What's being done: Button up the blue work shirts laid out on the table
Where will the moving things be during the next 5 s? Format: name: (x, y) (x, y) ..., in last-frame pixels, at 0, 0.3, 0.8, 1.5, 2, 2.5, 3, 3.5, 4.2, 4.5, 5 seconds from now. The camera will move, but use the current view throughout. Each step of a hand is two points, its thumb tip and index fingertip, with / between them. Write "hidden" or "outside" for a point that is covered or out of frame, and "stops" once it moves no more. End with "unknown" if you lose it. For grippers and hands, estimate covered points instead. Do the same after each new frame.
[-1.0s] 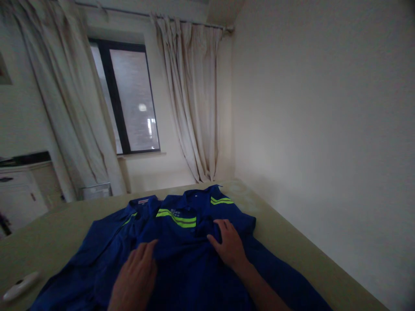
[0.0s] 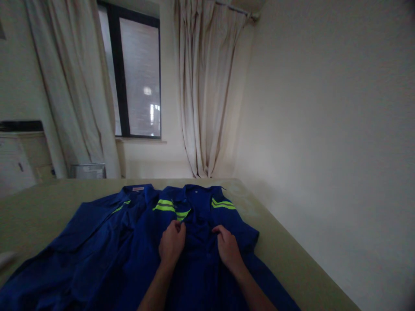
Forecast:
left hand: (182, 222)/(183, 226) (187, 212)/(188, 217) (199, 229)/(198, 224) (195, 224)/(197, 227) (206, 228)/(210, 231) (207, 235)/(210, 237) (206, 233)/(212, 237) (208, 233)/(210, 232) (207, 231)/(207, 227) (206, 229)/(206, 231) (204, 240)/(210, 232)
right hand: (221, 232)/(211, 230) (213, 230)/(217, 234) (215, 235)/(220, 227) (212, 235)/(219, 235) (215, 238)/(216, 236) (218, 230)/(215, 235) (212, 231)/(211, 236) (213, 235)/(207, 237) (217, 232)/(209, 229) (216, 231)/(207, 229) (214, 232)/(212, 231)

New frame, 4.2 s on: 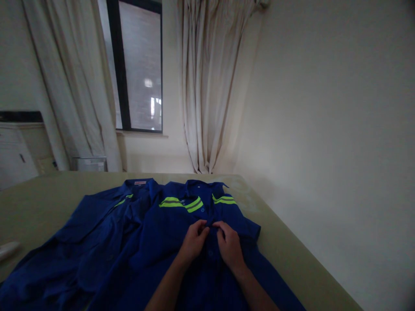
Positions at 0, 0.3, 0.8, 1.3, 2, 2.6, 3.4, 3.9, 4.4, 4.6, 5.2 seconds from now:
left hand: (209, 227)/(210, 223) (209, 225)/(209, 227) (207, 236)/(212, 228) (207, 230)/(211, 232) (209, 231)/(213, 232) (206, 231)/(211, 234) (205, 231)/(208, 233) (205, 231)/(208, 233) (204, 228)/(210, 229) (207, 227)/(211, 227) (209, 228)/(209, 230)

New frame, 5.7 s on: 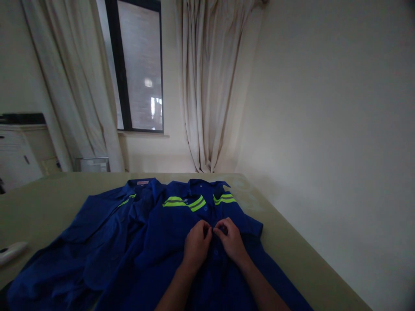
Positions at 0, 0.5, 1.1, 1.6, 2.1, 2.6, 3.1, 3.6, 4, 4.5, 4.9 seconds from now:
blue work shirt with neon stripes: (207, 250) (207, 250) (206, 258) (204, 265) (206, 258) stops
left hand: (209, 228)/(210, 230) (209, 231)/(213, 228) (202, 234)/(203, 238) (198, 269)/(204, 264) (208, 236)/(210, 225) (206, 234)/(212, 230) (208, 231)/(211, 233) stops
right hand: (216, 228)/(216, 229) (214, 226)/(214, 230) (220, 237)/(215, 235) (220, 233)/(216, 222) (227, 229)/(219, 227) (210, 232)/(215, 229) (219, 230)/(216, 228) (217, 232)/(213, 229) stops

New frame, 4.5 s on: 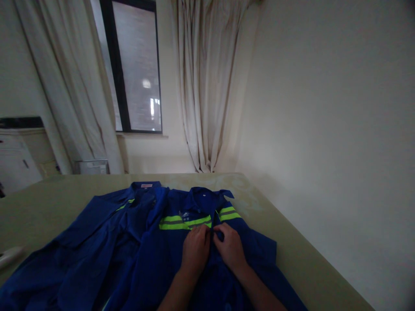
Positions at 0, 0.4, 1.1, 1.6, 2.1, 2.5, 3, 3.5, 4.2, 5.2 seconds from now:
blue work shirt with neon stripes: (207, 257) (207, 257) (207, 257) (206, 255) (206, 255) (205, 262) (205, 265) (205, 267) (207, 250) (205, 246)
left hand: (206, 232)/(210, 235) (206, 232)/(211, 234) (210, 230)/(211, 233) (206, 229)/(207, 231) (206, 232)/(208, 224) (207, 232)/(210, 231) (206, 234)/(206, 225) (205, 247)/(205, 231) (186, 213)/(196, 206) (178, 194)/(179, 193)
right hand: (216, 234)/(211, 231) (214, 231)/(209, 230) (214, 233)/(210, 231) (213, 230)/(209, 232) (211, 228)/(211, 230) (211, 227)/(209, 231) (220, 228)/(215, 221) (211, 214)/(219, 210) (216, 210)/(213, 215) (221, 201)/(219, 201)

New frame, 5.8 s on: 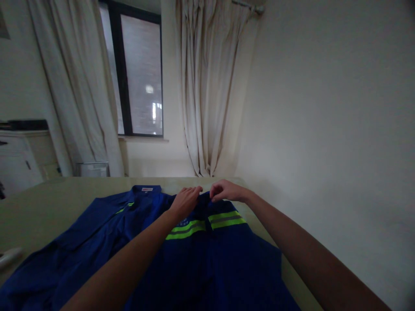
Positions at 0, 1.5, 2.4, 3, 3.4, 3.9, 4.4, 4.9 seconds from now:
blue work shirt with neon stripes: (204, 257) (205, 269) (206, 261) (206, 260) (206, 260) (206, 259) stops
left hand: (197, 199)/(201, 194) (206, 255)/(203, 239) (201, 223)/(206, 215) (204, 217)/(206, 217) (205, 219)/(208, 219) stops
right hand: (213, 203)/(211, 199) (217, 222)/(216, 216) (214, 217)/(212, 221) (211, 219)/(208, 217) (212, 220)/(209, 217) (211, 221)/(208, 220) (209, 219)/(207, 221) (212, 220)/(208, 220)

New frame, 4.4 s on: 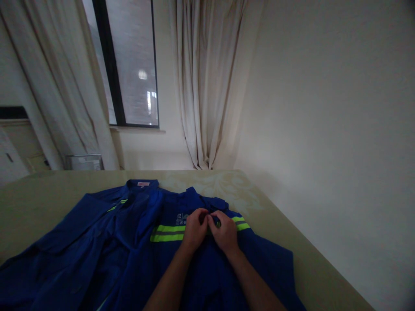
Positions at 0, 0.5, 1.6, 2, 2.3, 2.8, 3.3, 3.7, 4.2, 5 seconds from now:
blue work shirt with neon stripes: (209, 257) (208, 255) (209, 256) (209, 256) (209, 255) (210, 255) (208, 242) (209, 246) (201, 258) (210, 274)
left hand: (208, 215)/(210, 214) (209, 216)/(210, 216) (209, 217)/(210, 216) (211, 218)/(211, 219) (210, 219)/(212, 212) (204, 215)/(205, 206) (192, 196)/(192, 190) (188, 212)/(192, 199) (139, 222)/(140, 216) (152, 215)/(144, 209)
right hand: (211, 216)/(208, 218) (214, 217)/(210, 216) (213, 214)/(212, 217) (214, 213)/(214, 216) (213, 212)/(214, 218) (215, 217)/(215, 209) (216, 196)/(222, 192) (215, 198)/(221, 192) (226, 214)/(227, 206) (261, 219)/(256, 226)

